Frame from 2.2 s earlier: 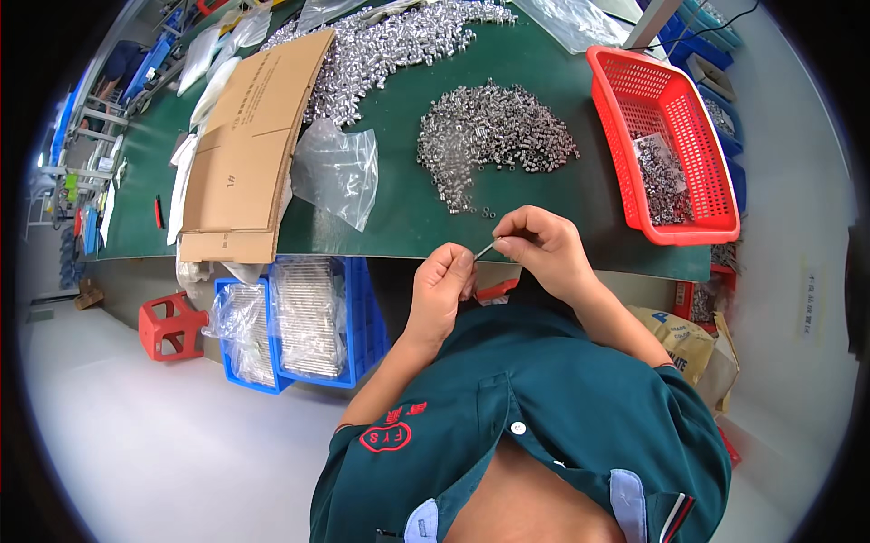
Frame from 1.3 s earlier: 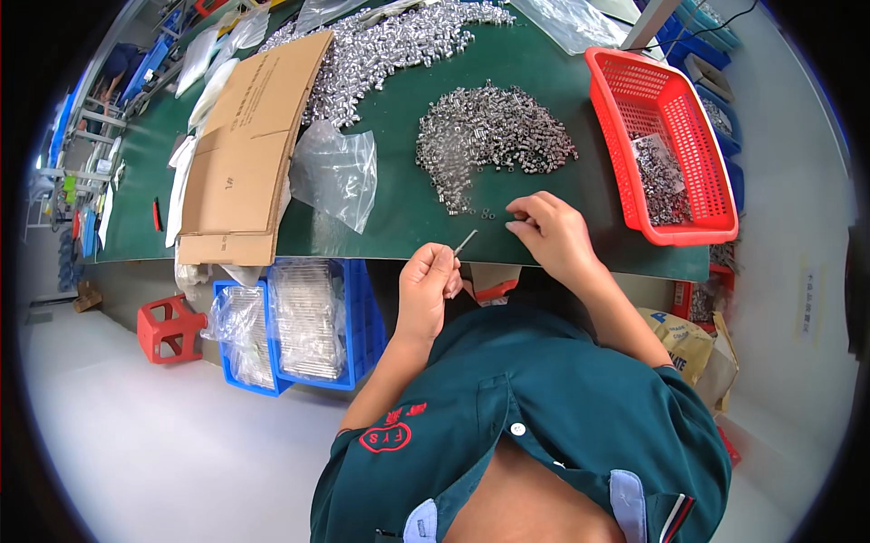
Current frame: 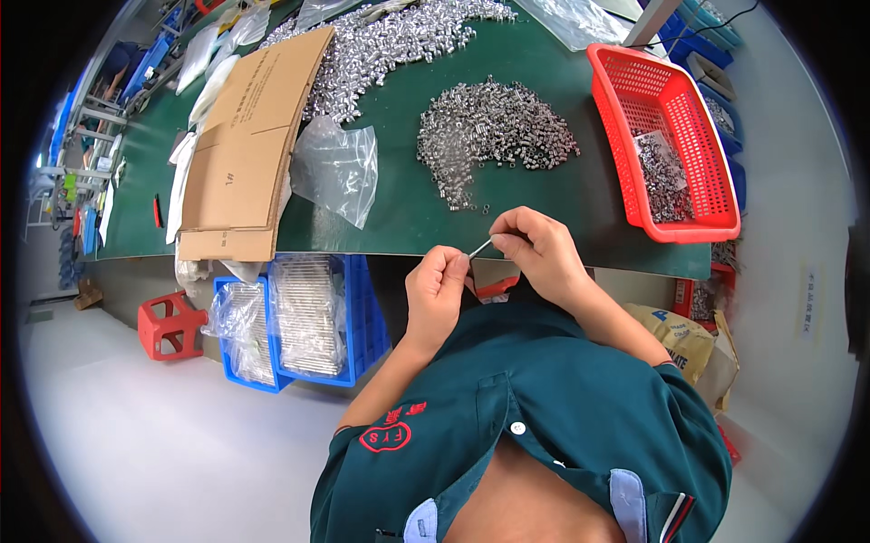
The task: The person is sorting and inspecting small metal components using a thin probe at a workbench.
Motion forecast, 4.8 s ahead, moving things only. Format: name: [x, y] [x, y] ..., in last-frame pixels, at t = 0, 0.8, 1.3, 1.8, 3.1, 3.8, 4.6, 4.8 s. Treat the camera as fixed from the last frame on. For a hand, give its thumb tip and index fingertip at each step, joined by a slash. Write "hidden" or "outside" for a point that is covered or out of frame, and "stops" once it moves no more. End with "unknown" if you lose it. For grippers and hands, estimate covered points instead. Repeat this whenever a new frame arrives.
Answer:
thin metal probe: [478, 250] [466, 242] [455, 241] [465, 242] [457, 244] [468, 249] [446, 240] [447, 242]
left hand: [466, 255]/[466, 267] [448, 246]/[454, 266] [437, 247]/[444, 264] [446, 246]/[454, 263] [439, 249]/[445, 265] [450, 251]/[457, 267] [429, 247]/[437, 261] [430, 250]/[439, 263]
right hand: [500, 239]/[499, 234] [501, 231]/[496, 214] [507, 214]/[501, 204] [511, 216]/[510, 209] [491, 218]/[494, 208] [486, 238]/[483, 232] [481, 218]/[485, 205] [482, 213]/[490, 208]

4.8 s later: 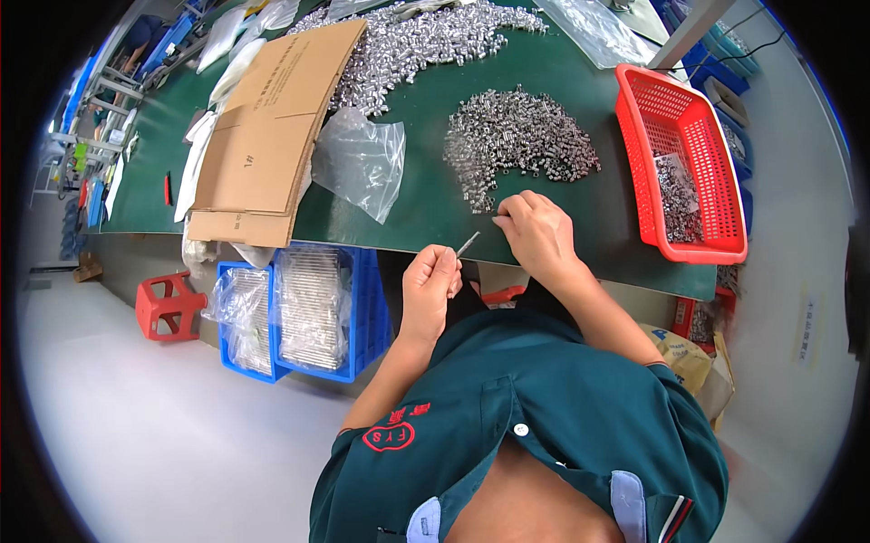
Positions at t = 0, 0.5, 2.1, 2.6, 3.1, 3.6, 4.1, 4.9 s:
thin metal probe: [466, 244] [489, 249] hidden hidden [471, 238] [468, 236] [457, 227] [473, 238]
small bunch of metal rings: hidden hidden [478, 185] [508, 203] [522, 218] [513, 217] [499, 213] [506, 213]
left hand: [449, 250]/[456, 264] [471, 251]/[475, 268] unknown
right hand: [501, 219]/[509, 214] [508, 236]/[506, 233] [475, 206]/[475, 196] [508, 222]/[510, 212] [544, 220]/[544, 208] [533, 217]/[532, 209] [512, 219]/[512, 209] [516, 216]/[516, 207]

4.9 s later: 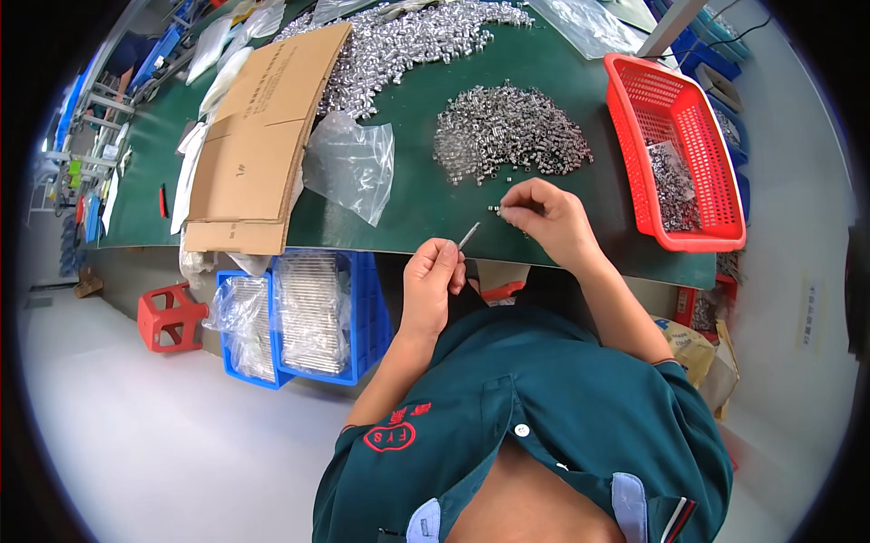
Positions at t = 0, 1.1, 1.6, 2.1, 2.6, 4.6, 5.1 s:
thin metal probe: [468, 236] [543, 227] [643, 172] [454, 196] [447, 239] [464, 248] [487, 250]
small bunch of metal rings: [496, 210] [496, 210] [496, 210] [496, 210] [490, 210] hidden [518, 210]
left hand: [450, 243]/[458, 258] [526, 220]/[523, 239] [627, 166]/[615, 185] [448, 217]/[457, 225] [443, 258]/[451, 256] [456, 263]/[463, 267] [473, 264]/[476, 265]
right hand: [510, 212]/[510, 203] [553, 237]/[549, 215] [685, 185]/[689, 168] [577, 221]/[581, 208] [493, 215]/[494, 205] [502, 207]/[503, 202] [508, 227]/[506, 233]

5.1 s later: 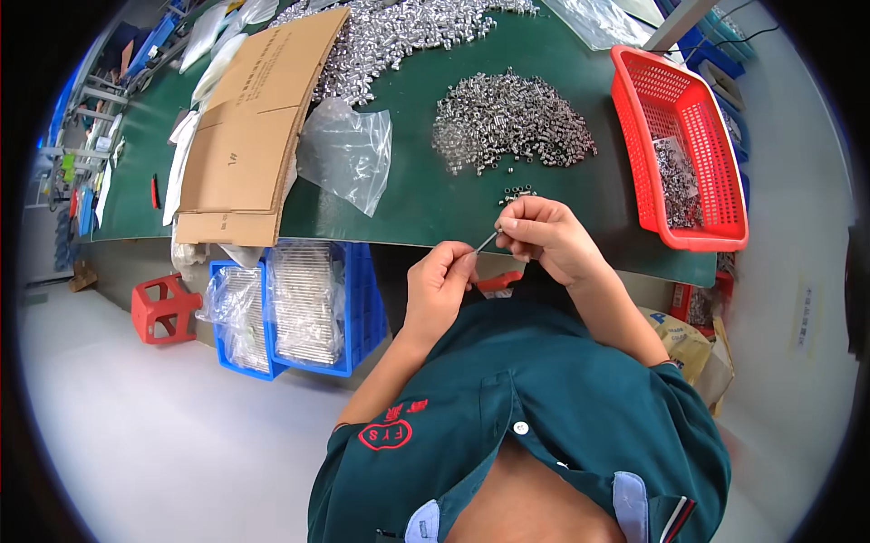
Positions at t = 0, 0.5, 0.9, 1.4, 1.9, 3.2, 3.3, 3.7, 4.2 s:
thin metal probe: [485, 242] [486, 249] [487, 263] [469, 246] [471, 245] [510, 278] [509, 276] [515, 281] [490, 250]
left hand: [471, 256]/[474, 257] [473, 259]/[476, 261] [473, 268]/[480, 273] [460, 261]/[465, 265] [459, 259]/[464, 263] [500, 285]/[502, 289] [496, 279]/[497, 283] [502, 283]/[505, 291] [480, 259]/[482, 266]
right hand: [508, 219]/[505, 225] [499, 232]/[497, 237] [503, 256]/[499, 251] [512, 212]/[510, 198] [501, 210]/[502, 205] [537, 277]/[538, 272] [538, 272]/[537, 268] [526, 284]/[522, 274] [529, 231]/[533, 220]

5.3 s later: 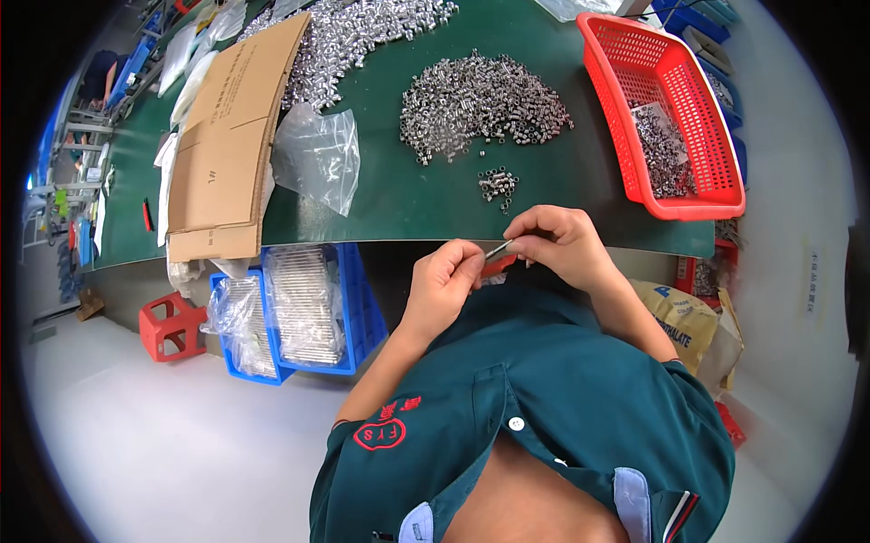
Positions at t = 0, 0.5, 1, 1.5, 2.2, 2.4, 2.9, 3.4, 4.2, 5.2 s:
thin metal probe: [496, 250] [499, 253] [469, 235] [475, 234] [487, 249] [486, 252] [463, 233] [463, 234] [480, 234] [497, 246]
left hand: [479, 258]/[481, 264] [484, 258]/[490, 262] [458, 247]/[463, 253] [461, 246]/[468, 253] [474, 256]/[479, 264] [475, 256]/[479, 264] [452, 246]/[459, 252] [452, 247]/[458, 253] [468, 247]/[474, 253] [487, 259]/[492, 264]
right hand: [515, 244]/[513, 235] [503, 262]/[499, 250] [527, 214]/[513, 206] [539, 214]/[538, 205] [507, 239]/[507, 229] [504, 249]/[504, 238] [520, 229]/[514, 213] [526, 256]/[524, 248] [528, 217]/[529, 210] [517, 238]/[517, 232]

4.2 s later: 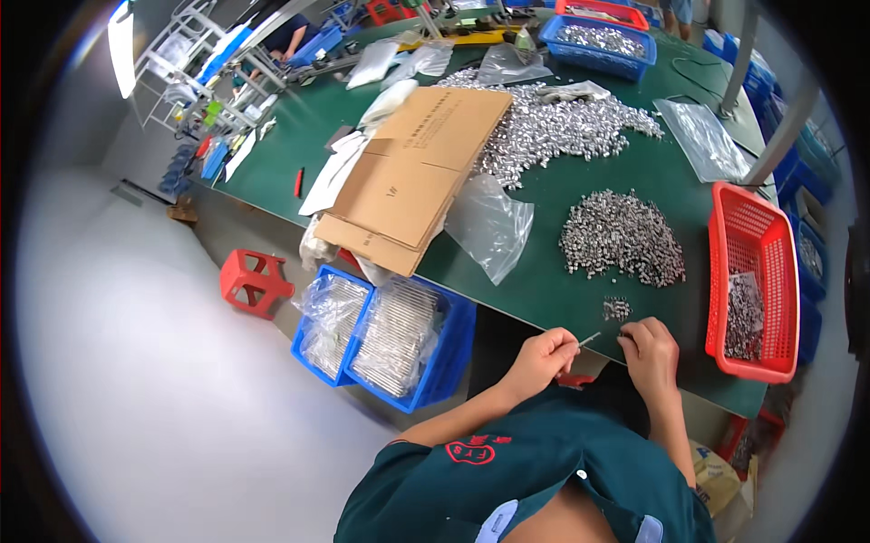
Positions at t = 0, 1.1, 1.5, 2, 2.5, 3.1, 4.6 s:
thin metal probe: [587, 339] [597, 353] [597, 353] [580, 330] [583, 334] [592, 344] [724, 308]
left hand: [575, 345]/[576, 352] [586, 360]/[586, 366] [587, 355]/[588, 362] [568, 337]/[572, 345] [571, 341]/[573, 348] [578, 348]/[579, 355] [712, 309]/[702, 316]
right hand: [627, 339]/[630, 333] [615, 351]/[617, 347] [607, 354]/[609, 346] [633, 330]/[630, 319] [626, 336]/[631, 329] [608, 343]/[608, 339] [743, 316]/[746, 302]

